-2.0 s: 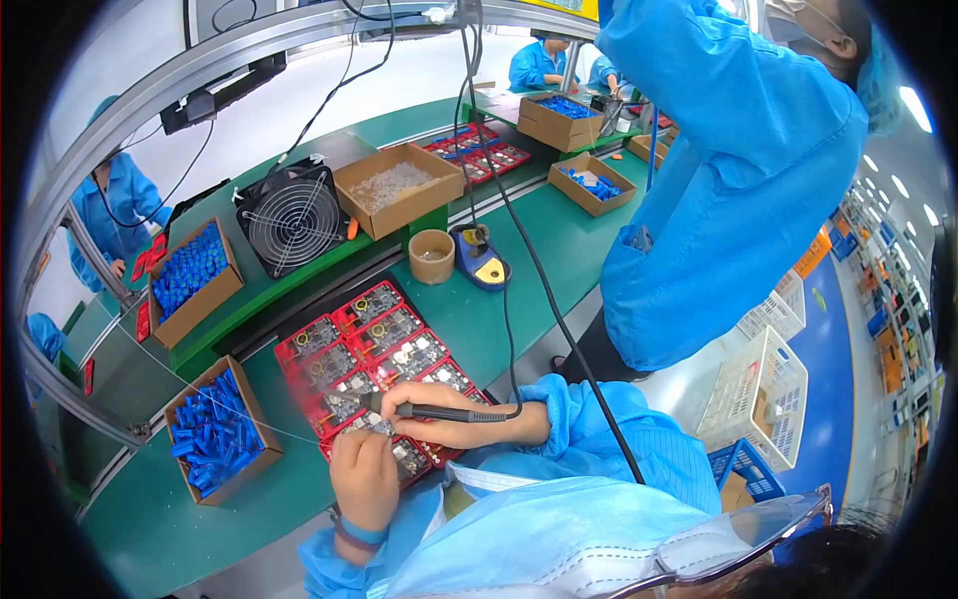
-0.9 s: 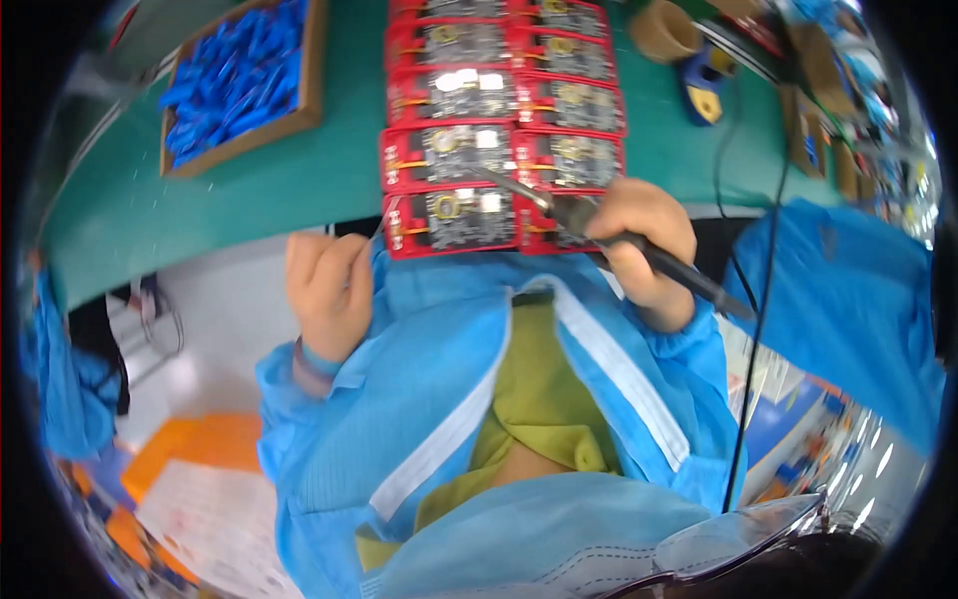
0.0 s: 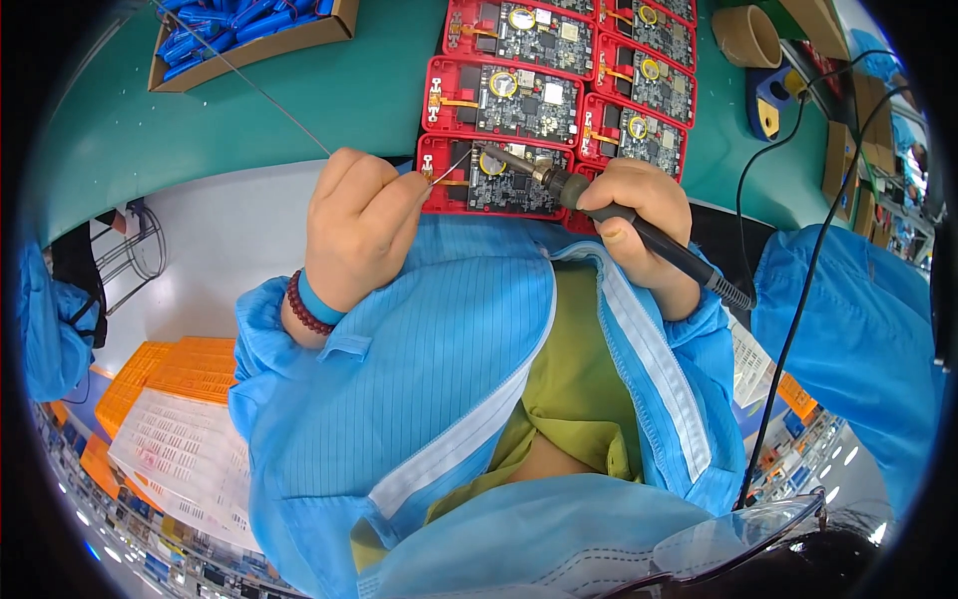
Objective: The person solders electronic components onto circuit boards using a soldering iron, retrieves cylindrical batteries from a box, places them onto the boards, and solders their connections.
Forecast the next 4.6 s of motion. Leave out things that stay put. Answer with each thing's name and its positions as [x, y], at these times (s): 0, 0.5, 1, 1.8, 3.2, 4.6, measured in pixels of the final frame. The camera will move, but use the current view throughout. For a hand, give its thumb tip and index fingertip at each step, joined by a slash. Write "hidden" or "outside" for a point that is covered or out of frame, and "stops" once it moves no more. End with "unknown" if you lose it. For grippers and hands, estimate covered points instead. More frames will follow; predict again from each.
black soldering iron: [611, 211] [609, 209] [609, 209] [644, 198] [750, 189] [687, 186]
thin silver solder wire: [274, 102] [278, 98] [280, 95] [271, 90] outside outside
left hand: [412, 194]/[420, 179] [413, 194]/[422, 178] [414, 195]/[424, 180] [408, 181]/[415, 171] outside [585, 127]/[579, 131]
right hand: [591, 234]/[587, 200] [593, 235]/[588, 198] [595, 233]/[589, 198] [660, 230]/[632, 189] [771, 218]/[748, 165] [635, 153]/[666, 125]

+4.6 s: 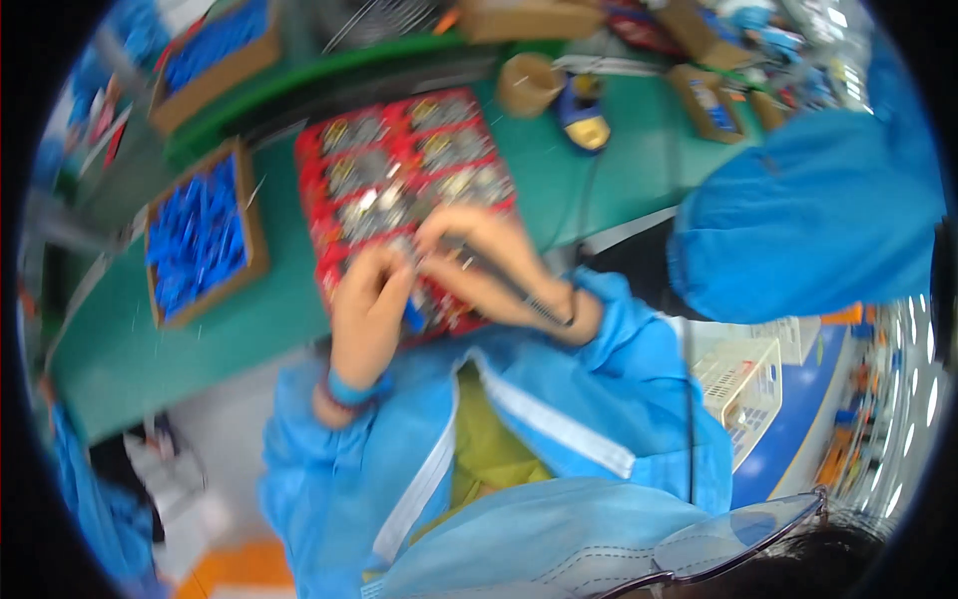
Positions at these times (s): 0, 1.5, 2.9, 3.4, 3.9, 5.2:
black soldering iron: [476, 261] [443, 292] outside [569, 44] [584, 165] [581, 182]
left hand: [403, 269]/[405, 272] [396, 289]/[394, 291] [326, 278]/[327, 280] [296, 294]/[298, 299] [297, 299]/[300, 308] [307, 305]/[307, 313]
right hand: [431, 266]/[426, 239] [431, 303]/[412, 289] outside [544, 30]/[537, 25] [574, 160]/[556, 154] [567, 178]/[552, 170]

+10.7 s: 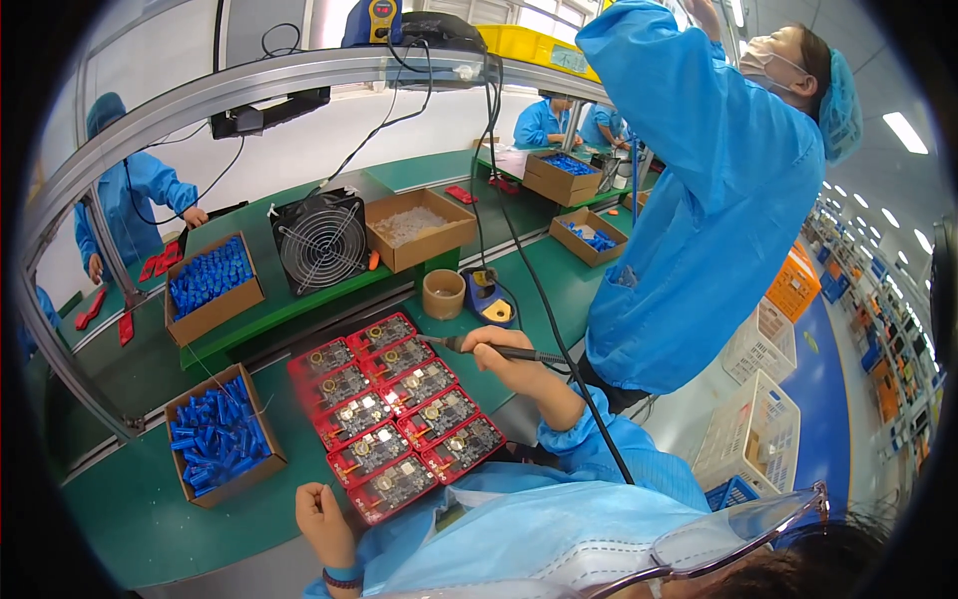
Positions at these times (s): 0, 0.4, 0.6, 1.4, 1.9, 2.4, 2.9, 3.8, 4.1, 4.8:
black soldering iron: [485, 347] [490, 350] [486, 386] [436, 457] [435, 458] [433, 457] [430, 457] [439, 452] [437, 455] [452, 410]
left hand: [324, 489]/[326, 495] [324, 496]/[326, 500] [343, 492]/[342, 495] [366, 493]/[363, 491] [368, 492]/[363, 491] unknown
right hand: [477, 349]/[467, 348] [482, 352]/[473, 351] [497, 387]/[483, 387] [435, 470]/[432, 468] [436, 471]/[433, 467] [434, 467]/[430, 464] [430, 468]/[426, 465] [441, 463]/[434, 459] [438, 464]/[432, 460] [459, 407]/[448, 411]

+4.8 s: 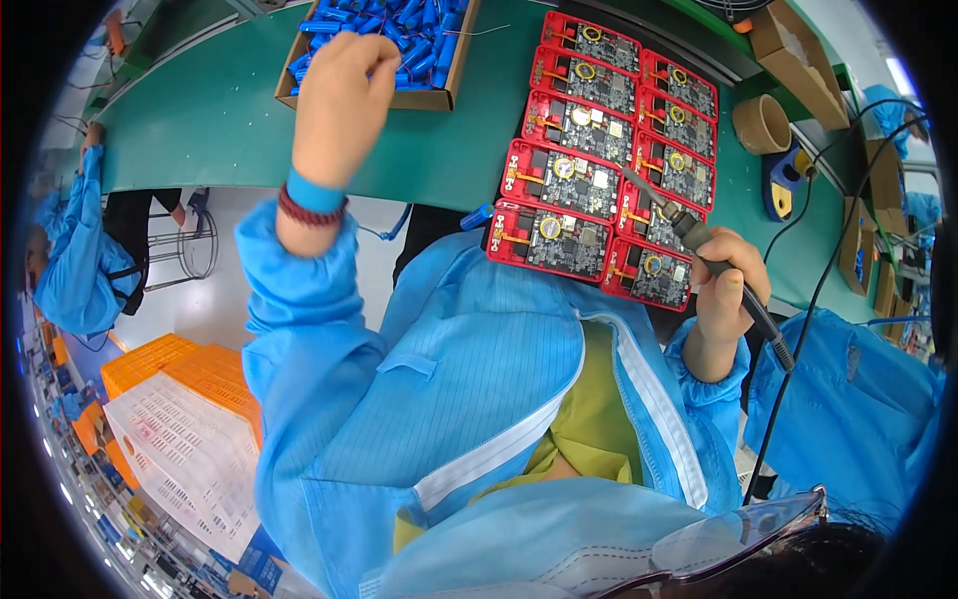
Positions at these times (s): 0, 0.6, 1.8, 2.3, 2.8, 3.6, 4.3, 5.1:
black soldering iron: [714, 261] [721, 264] [672, 229] [651, 235] [755, 212] [835, 154] [661, 211] [657, 200]
left hand: [387, 60]/[390, 53] [395, 17]/[400, 29] [613, 249]/[609, 253] [606, 215]/[609, 212] [526, 121]/[526, 125] [512, 146]/[504, 147] [532, 152]/[523, 152] [532, 150]/[526, 147]
right hand: [730, 276]/[703, 250] [734, 276]/[710, 249] [638, 236]/[654, 208] [629, 232]/[641, 212] [737, 200]/[752, 187] [855, 152]/[833, 133] [644, 209]/[635, 201] [646, 197]/[635, 188]

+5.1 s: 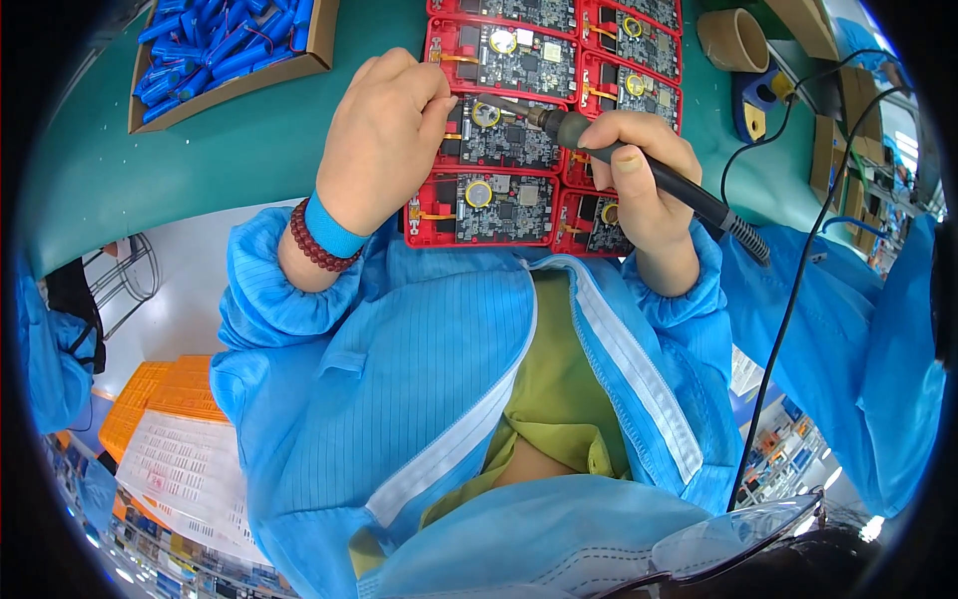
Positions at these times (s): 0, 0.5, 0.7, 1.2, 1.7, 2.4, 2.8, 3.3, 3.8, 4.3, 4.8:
black soldering iron: [621, 156] [613, 156] [643, 162] [752, 151] [732, 158] [673, 131] [653, 153] [641, 174] [636, 170] [786, 155] hidden
blue cylindrical battery: hidden hidden hidden hidden hidden [468, 103] [523, 205] hidden hidden hidden hidden
left hand: [444, 96]/[436, 94] [444, 97]/[437, 97] [442, 97]/[438, 95] [387, 68]/[386, 65] [222, 36]/[219, 30] [398, 23]/[414, 24] [559, 132]/[563, 122] [559, 149]/[564, 142] [567, 152]/[582, 145] [497, 49]/[501, 45] [428, 26]/[421, 29]
right hand: [606, 153]/[589, 138] [597, 152]/[581, 137] [640, 168]/[613, 145] [796, 227]/[748, 134] [773, 213]/[724, 135] [626, 154]/[638, 93] [610, 145]/[630, 115] [606, 166]/[620, 143] [604, 164]/[629, 146] [765, 125]/[787, 116] unknown

